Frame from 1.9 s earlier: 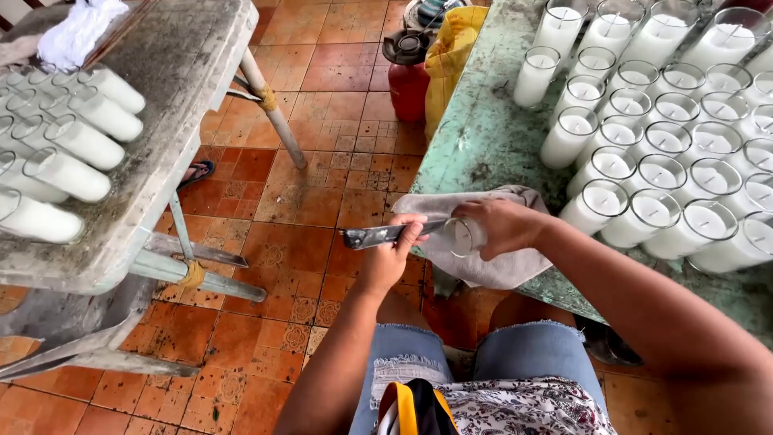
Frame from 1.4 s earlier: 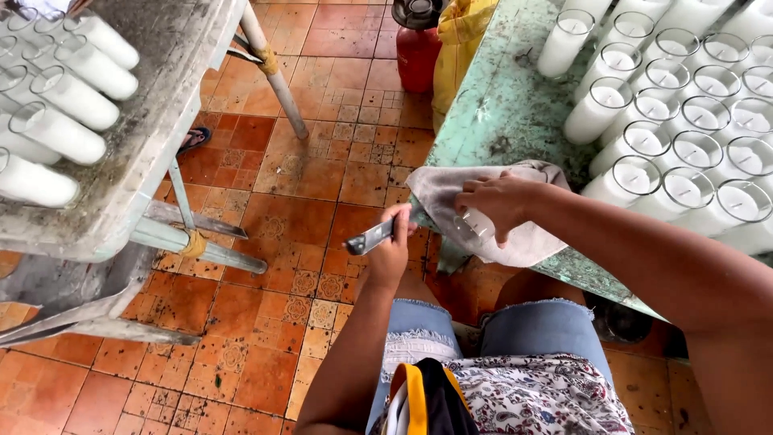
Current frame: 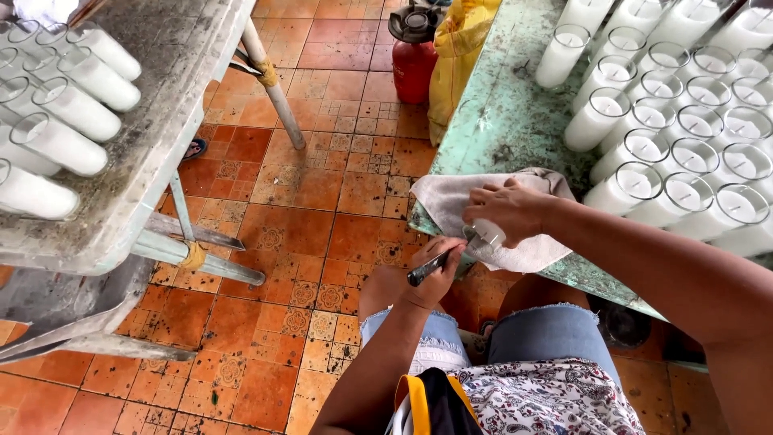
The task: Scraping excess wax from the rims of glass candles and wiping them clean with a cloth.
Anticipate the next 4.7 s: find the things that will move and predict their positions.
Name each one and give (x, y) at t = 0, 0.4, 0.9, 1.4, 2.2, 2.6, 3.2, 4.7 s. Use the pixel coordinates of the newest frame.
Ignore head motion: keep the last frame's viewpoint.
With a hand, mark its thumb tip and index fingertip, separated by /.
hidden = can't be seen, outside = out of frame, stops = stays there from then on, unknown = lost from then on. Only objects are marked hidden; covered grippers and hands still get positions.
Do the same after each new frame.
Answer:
knife with black handle: (437, 260) (422, 248) (410, 236) (425, 259) (385, 230) (384, 238) (394, 219) (375, 212)
white candle in glass: (489, 228) (490, 228) (489, 229) (490, 231) (491, 231) (491, 230) (487, 228) (505, 215)
left hand: (466, 244)/(466, 241) (446, 238)/(451, 237) (422, 224)/(429, 211) (452, 243)/(455, 237) (396, 203)/(398, 196) (397, 209)/(398, 203) (412, 198)/(409, 197) (398, 192)/(401, 184)
right hand: (510, 246)/(470, 225) (510, 246)/(471, 225) (512, 248)/(473, 222) (512, 248)/(473, 225) (509, 251)/(470, 228) (508, 251)/(470, 227) (505, 251)/(468, 226) (479, 238)/(505, 189)

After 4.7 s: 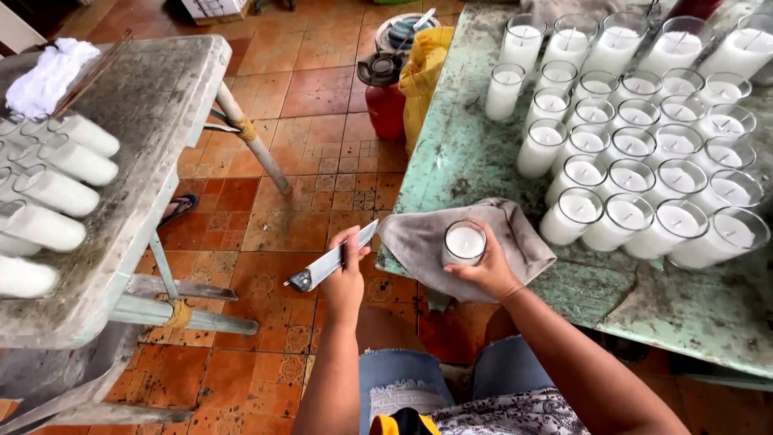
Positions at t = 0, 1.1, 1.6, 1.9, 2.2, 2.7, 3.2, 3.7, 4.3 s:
knife with black handle: (333, 257) (437, 244) (364, 247) (335, 262) (344, 261) (398, 251) (460, 249) (468, 259) (468, 265)
white candle in glass: (464, 245) (460, 247) (461, 246) (461, 247) (467, 245) (478, 247) stops
left hand: (353, 236)/(357, 227) (462, 234)/(463, 229) (387, 229)/(393, 225) (349, 241)/(352, 233) (351, 243)/(372, 241) (424, 238)/(435, 230) (478, 238)/(485, 236) (488, 240)/(496, 236) (488, 246)/(497, 246)
right hand: (442, 270)/(461, 220) (440, 274)/(470, 229) (443, 273)/(465, 218) (445, 272)/(460, 223) (447, 270)/(474, 219) (454, 265)/(485, 217) (459, 254)/(486, 219) (463, 247)/(484, 219) (466, 246)/(482, 221)

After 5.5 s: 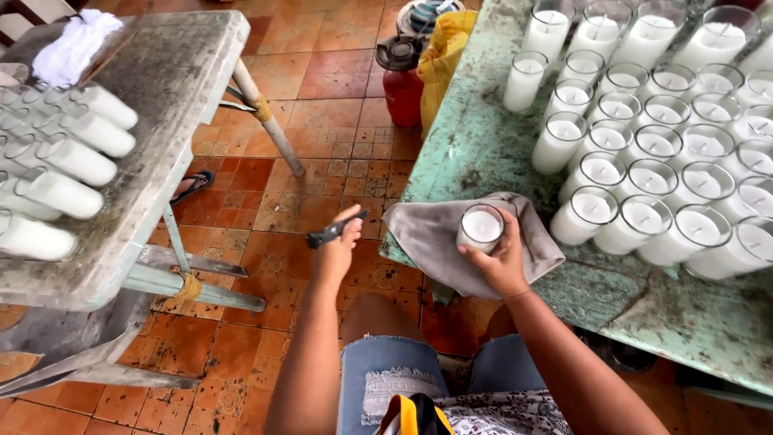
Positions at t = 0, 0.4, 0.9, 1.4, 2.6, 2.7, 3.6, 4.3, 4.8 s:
knife with black handle: (338, 227) (345, 230) (343, 231) (435, 225) (410, 190) (367, 188) (334, 216) (343, 234) (419, 223)
left hand: (357, 222)/(355, 207) (362, 232)/(364, 231) (358, 224)/(358, 219) (477, 227)/(484, 213) (443, 194)/(446, 182) (386, 179)/(396, 172) (352, 204)/(355, 199) (363, 223)/(363, 219) (454, 225)/(454, 209)
right hand: (458, 249)/(495, 207) (457, 251)/(492, 209) (457, 251)/(490, 208) (455, 260)/(492, 210) (460, 258)/(482, 214) (460, 258)/(480, 214) (458, 257)/(481, 213) (458, 257)/(481, 212) (452, 261)/(488, 208)

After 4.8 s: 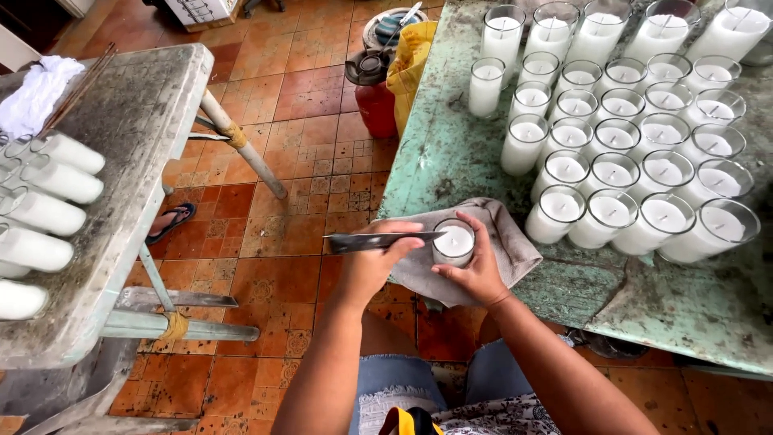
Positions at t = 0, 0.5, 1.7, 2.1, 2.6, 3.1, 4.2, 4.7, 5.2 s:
knife with black handle: (386, 239) (442, 228) (411, 231) (323, 233) (321, 247) (311, 247) (322, 247) (352, 256) (361, 259)
left hand: (421, 238)/(420, 221) (457, 231)/(456, 227) (450, 228)/(451, 225) (342, 221)/(345, 212) (338, 235)/(339, 226) (320, 231)/(328, 223) (334, 229)/(341, 218) (359, 239)/(375, 232) (372, 252)/(374, 235)

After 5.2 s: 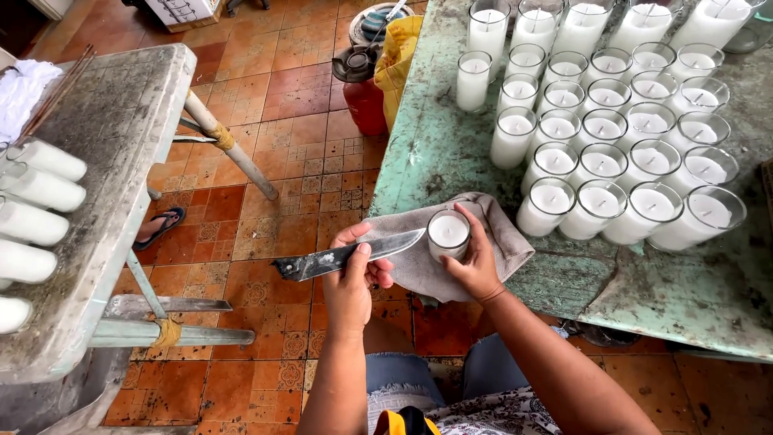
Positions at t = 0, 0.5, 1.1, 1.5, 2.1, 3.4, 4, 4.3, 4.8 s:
knife with black handle: (351, 253) (392, 260) (433, 250) (434, 251) (437, 261) (438, 261) (436, 260) (431, 233) (360, 243)
left hand: (363, 244)/(365, 227) (413, 248)/(419, 236) (450, 240)/(458, 232) (455, 239)/(463, 229) (452, 243)/(464, 239) (458, 246)/(468, 248) (459, 245)/(463, 248) (452, 241)/(456, 247) (390, 231)/(394, 217)
right hand: (433, 258)/(455, 205) (433, 254)/(477, 220) (438, 247)/(466, 212) (438, 242)/(462, 215) (442, 241)/(461, 216) (436, 246)/(458, 217) (433, 251)/(456, 218) (422, 259)/(447, 224) (451, 269)/(439, 198)

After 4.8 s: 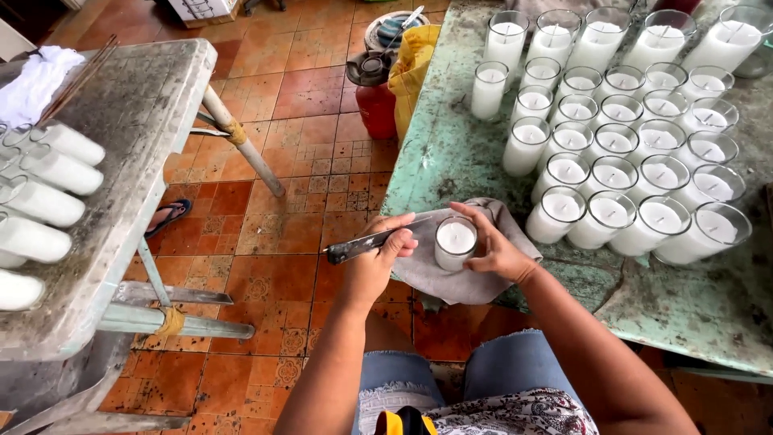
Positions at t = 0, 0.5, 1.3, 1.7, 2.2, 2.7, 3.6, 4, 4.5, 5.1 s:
knife with black handle: (378, 239) (421, 219) (354, 297) (368, 305) (374, 309) (379, 312) (378, 313) (374, 310) (375, 293) (350, 291)
white candle in glass: (454, 243) (456, 243) (426, 272) (427, 266) (430, 267) (432, 272) (431, 277) (432, 274) (436, 273) (427, 267)
left hand: (408, 229)/(412, 216) (449, 216)/(450, 212) (374, 282)/(379, 280) (381, 283)/(389, 280) (384, 286)/(394, 285) (393, 291)/(400, 287) (393, 293)/(402, 290) (390, 290)/(398, 289) (392, 282)/(400, 279) (371, 283)/(373, 273)
right hand: (462, 271)/(454, 201) (439, 267)/(459, 216) (452, 280)/(408, 264) (454, 279)/(407, 265) (450, 280)/(410, 266) (453, 280)/(414, 265) (450, 280)/(413, 265) (453, 280)/(414, 264) (455, 280)/(415, 263) (449, 278)/(410, 256)

